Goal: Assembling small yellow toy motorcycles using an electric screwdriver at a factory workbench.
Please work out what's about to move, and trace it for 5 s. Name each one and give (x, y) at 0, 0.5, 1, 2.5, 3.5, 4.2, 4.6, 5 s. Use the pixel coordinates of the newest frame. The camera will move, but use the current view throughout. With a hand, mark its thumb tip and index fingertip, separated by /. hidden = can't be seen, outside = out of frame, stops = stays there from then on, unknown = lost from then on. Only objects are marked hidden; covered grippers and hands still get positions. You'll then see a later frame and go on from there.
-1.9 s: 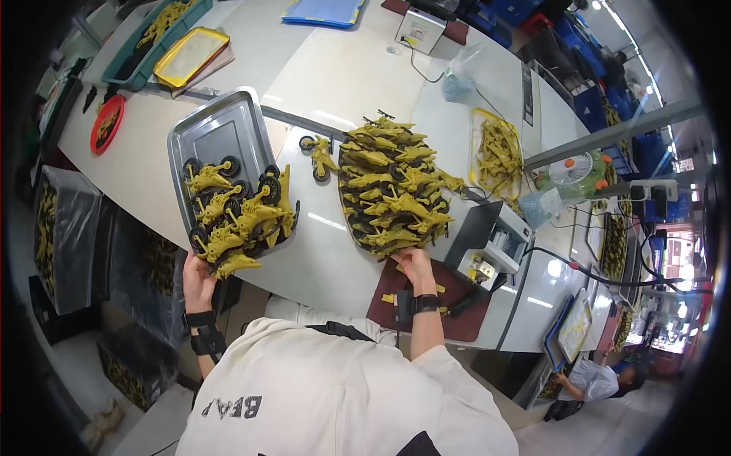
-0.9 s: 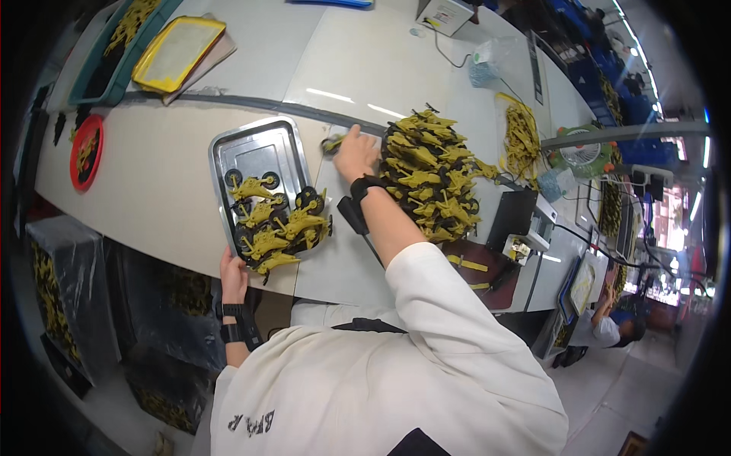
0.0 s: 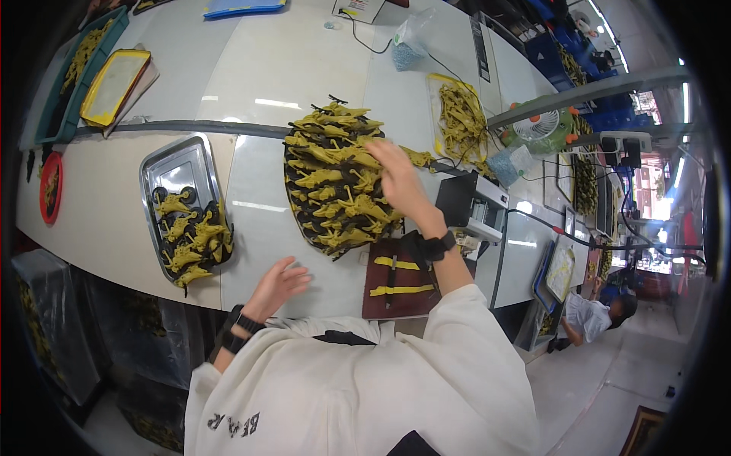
tray heaped with yellow toy motorcycles: (339, 179) (331, 173) (309, 165) (317, 172) stops
bunch of yellow toy motorcycles: (212, 234) (212, 234) (212, 234) (211, 247) (216, 243) (194, 256) (194, 254) (290, 207)
yellow toy motorcycle: (193, 275) (193, 275) (193, 275) (193, 275) (183, 277) (172, 309) (157, 304) (147, 282)
left hand: (283, 260)/(299, 260) (256, 225)/(287, 232) (233, 220)/(257, 212) (204, 282)/(165, 251) (189, 282)/(181, 256) (185, 315)/(168, 298) (169, 307)/(150, 294) (161, 284)/(137, 268)
right hand: (387, 172)/(372, 147) (399, 201)/(373, 219) (407, 136)/(396, 135) (236, 237)/(197, 220) (238, 229)/(199, 225) (214, 254)/(191, 237) (210, 261)/(195, 240) (306, 235)/(309, 188)

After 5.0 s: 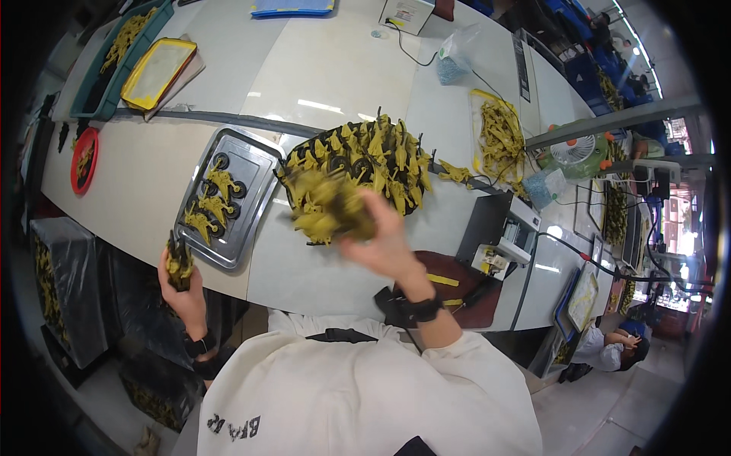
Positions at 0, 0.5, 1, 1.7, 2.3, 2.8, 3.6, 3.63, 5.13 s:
bunch of yellow toy motorcycles: (331, 207) (380, 183) (387, 178) (358, 173) (358, 173) (358, 173) hidden hidden hidden
yellow toy motorcycle: (178, 262) (353, 181) (359, 176) hidden hidden hidden hidden hidden hidden
bunch of three yellow toy motorcycles: (212, 205) (212, 205) (212, 205) (212, 205) (217, 199) (216, 201) (305, 232) (318, 232) (375, 165)
left hand: (191, 267)/(168, 248) (344, 193)/(375, 168) (338, 178)/(375, 173) (252, 178)/(234, 145) (218, 215)/(182, 215) (216, 220)/(178, 218) (274, 275)/(275, 224) (288, 275)/(289, 223) (207, 247)/(207, 246)
right hand: (344, 236)/(351, 191) (395, 176)/(417, 156) (409, 165)/(425, 147) (416, 170)/(429, 155) (417, 185)/(423, 168) (219, 191)/(235, 161) (295, 270)/(322, 210) (306, 269)/(337, 212) (365, 184)/(398, 145)

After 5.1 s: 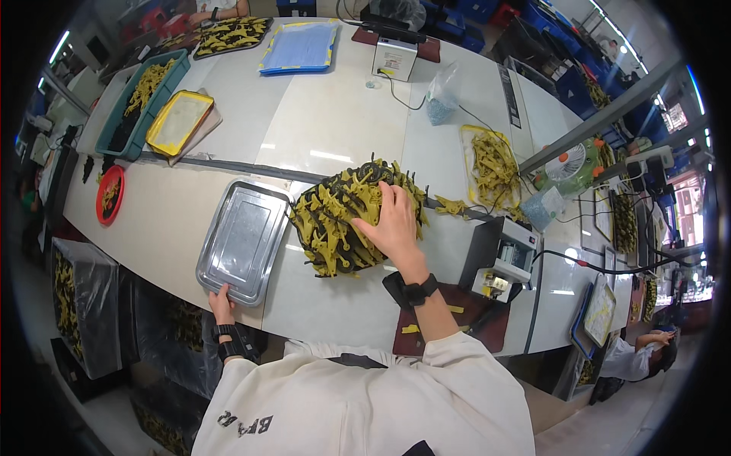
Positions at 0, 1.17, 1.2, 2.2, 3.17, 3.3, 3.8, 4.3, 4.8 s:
small steel tray: (243, 242) (407, 204) (433, 218) (554, 311) (617, 355) (624, 336) (621, 277) (602, 265) (643, 259)
large steel tray with yellow-taped paper liner: (600, 310) (600, 310) (600, 310) (600, 310) (600, 310) (598, 309) (588, 321) (593, 322) (589, 313)
second small steel tray: hidden hidden hidden (617, 275) (617, 275) (617, 275) (617, 275) (603, 272) (644, 263)
left hand: (224, 284)/(224, 283) (318, 288)/(316, 266) (332, 298)/(335, 274) (427, 295)/(423, 278) (587, 321)/(585, 308) (585, 312)/(585, 296) (568, 323)/(565, 305) (575, 323)/(570, 313) (570, 319)/(562, 315)
right hand: (359, 219)/(385, 183) (398, 319)/(391, 302) (419, 329)/(415, 315) (548, 339)/(540, 337) (607, 377)/(602, 374) (617, 359)/(613, 356) (627, 292)/(624, 295) (607, 285)/(607, 284) (643, 277)/(642, 277)

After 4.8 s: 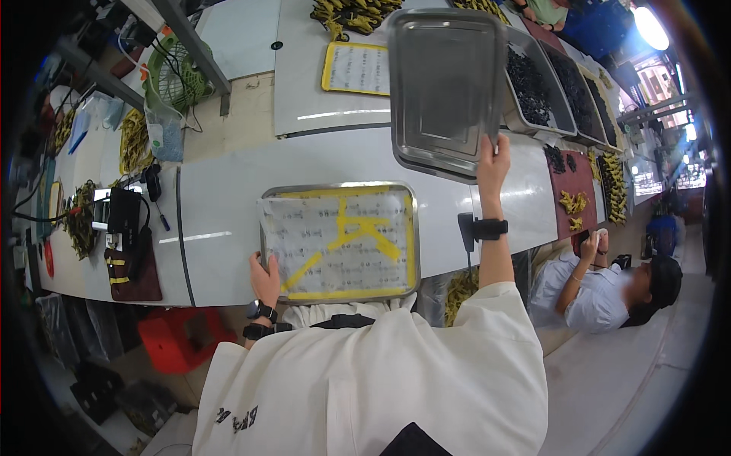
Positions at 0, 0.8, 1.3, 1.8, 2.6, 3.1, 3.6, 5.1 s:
small steel tray: (447, 93) (478, 155) (468, 171) (416, 206) (383, 197) (409, 215) (353, 215) (371, 195)
large steel tray with yellow-taped paper liner: (339, 242) (310, 216) (312, 221) (188, 262) (217, 222) (274, 222) (336, 276) hidden
blue plastic tray: (315, 274) (315, 274) (315, 274) (315, 274) (345, 187) (365, 215) (333, 217) (358, 202)
second small steel tray: (444, 100) (472, 163) (466, 179) (412, 213) (378, 202) (405, 219) (349, 217) hidden
left hand: (275, 257)/(263, 251) (242, 228)/(243, 219) (248, 239)/(248, 227) (154, 316)/(157, 303) (179, 252)/(182, 245) (240, 223)/(246, 220) (273, 232)/(267, 224) (292, 211)/(269, 195)
right hand: (484, 137)/(485, 137) (502, 204)/(504, 196) (496, 218)/(497, 208) (450, 250)/(456, 238) (438, 208)/(449, 210) (459, 237)/(456, 235) (412, 235)/(426, 223) (438, 139)/(443, 133)

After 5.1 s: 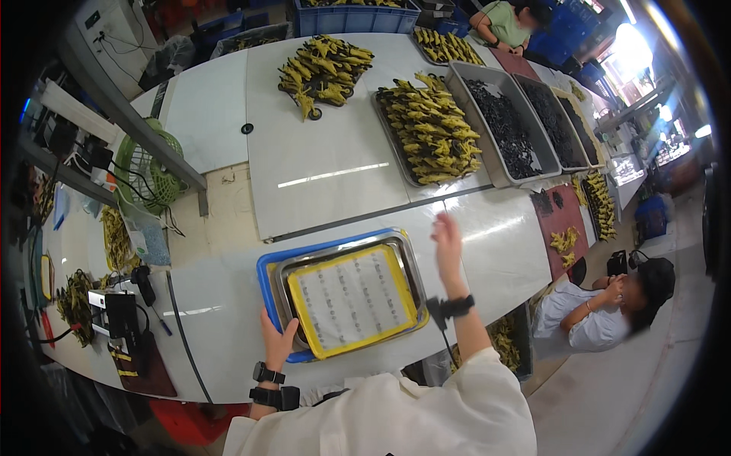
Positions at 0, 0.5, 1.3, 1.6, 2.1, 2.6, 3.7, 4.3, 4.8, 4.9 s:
yellow toy motorcycle: (306, 105) (306, 105) (316, 105) (316, 90) (327, 88) stops
left hand: (294, 321)/(268, 303) (308, 317)/(279, 289) (316, 106)/(315, 110) (318, 93)/(318, 95) (332, 88)/(319, 95) (341, 89)/(338, 103) (331, 91)/(329, 88) stops
right hand: (432, 232)/(435, 222) (445, 194)/(442, 193) (440, 199)/(439, 191) (439, 194)/(438, 188) (439, 194)/(438, 190) (438, 196)/(438, 190) (440, 196)/(439, 191) (349, 107)/(357, 109) (356, 92)/(358, 88) (359, 91)/(361, 88)

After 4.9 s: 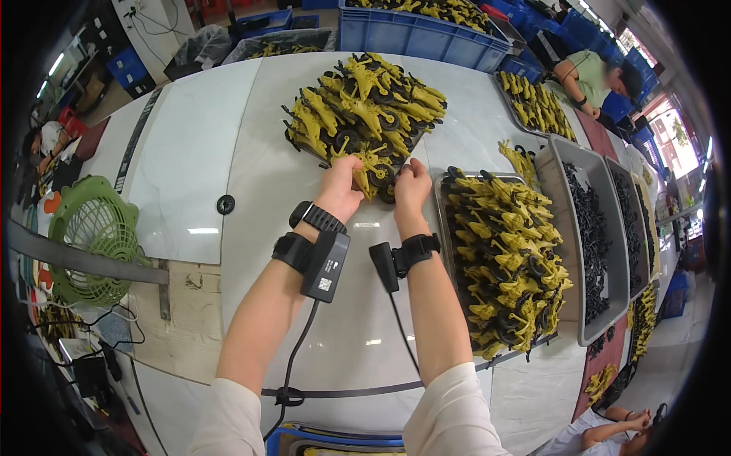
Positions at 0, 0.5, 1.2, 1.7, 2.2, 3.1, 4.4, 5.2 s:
brown board piled with yellow toy motorcycles: (364, 115) (367, 123) (310, 284) (310, 308) (295, 337) (305, 316) (327, 292) (288, 332)
yellow toy motorcycle: (360, 163) (355, 178) (279, 351) (276, 362) (253, 402) (270, 344) (283, 346) (283, 346)
yellow toy motorcycle: (375, 180) (375, 191) (307, 349) (313, 359) (282, 397) (305, 421) hidden hidden
left hand: (362, 161)/(363, 160) (350, 163)/(360, 164) (283, 352)/(285, 348) (293, 363)/(280, 354) (268, 418)/(248, 390) (250, 363)/(256, 344) (258, 347)/(268, 334) (204, 356)/(224, 335)
right hand: (409, 168)/(413, 160) (392, 179)/(404, 179) (326, 341)/(342, 336) (324, 371)/(327, 366) (277, 430)/(298, 407) (317, 448)/(324, 434) (433, 225)/(435, 236) (389, 265)/(395, 274)

